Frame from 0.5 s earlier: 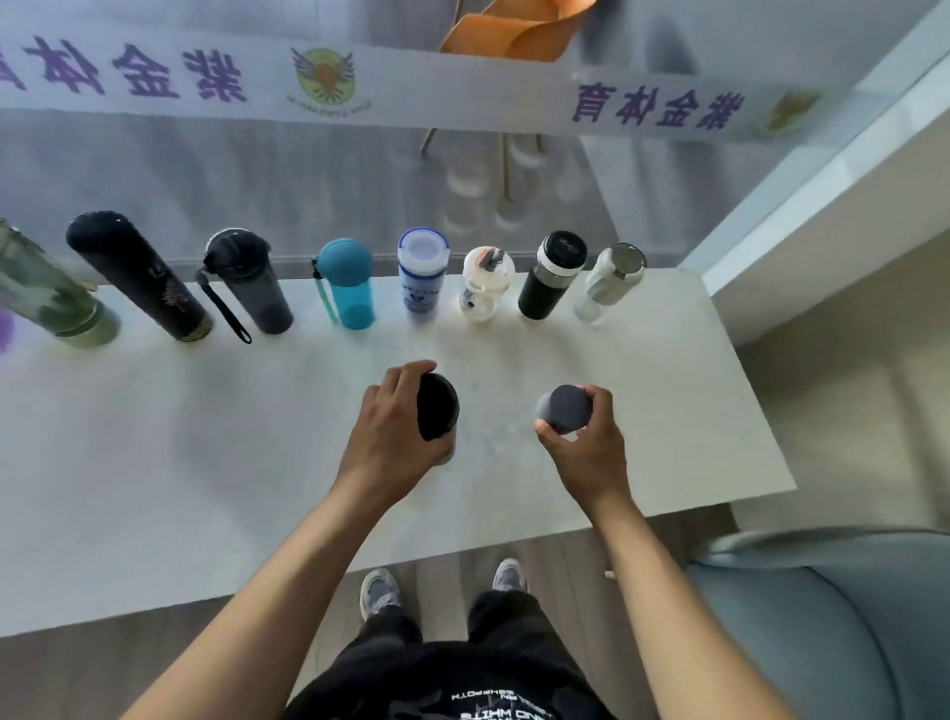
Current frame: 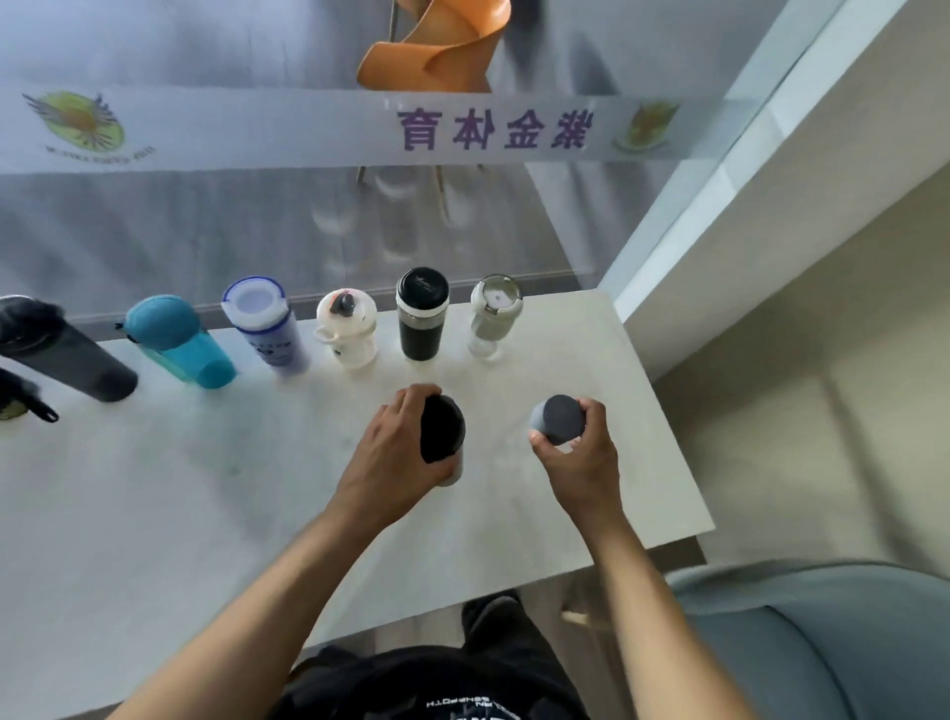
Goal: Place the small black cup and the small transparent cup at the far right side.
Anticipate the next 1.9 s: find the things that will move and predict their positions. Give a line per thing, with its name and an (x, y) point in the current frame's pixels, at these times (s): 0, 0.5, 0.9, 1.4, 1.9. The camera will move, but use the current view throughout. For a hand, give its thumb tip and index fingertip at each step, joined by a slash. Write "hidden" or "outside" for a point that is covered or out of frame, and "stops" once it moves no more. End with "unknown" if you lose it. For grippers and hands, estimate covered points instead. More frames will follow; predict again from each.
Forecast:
small black cup: (442, 432) (583, 351) (584, 309) (581, 284) (584, 283)
small transparent cup with gray lid: (557, 422) (632, 341) (626, 298) (621, 285) (629, 283)
left hand: (457, 459)/(439, 395) (593, 372)/(581, 326) (588, 324)/(578, 279) (585, 299)/(576, 258) (589, 298)/(580, 247)
right hand: (534, 433)/(567, 407) (622, 348)/(644, 318) (620, 301)/(637, 270) (617, 289)/(634, 257) (622, 282)/(649, 242)

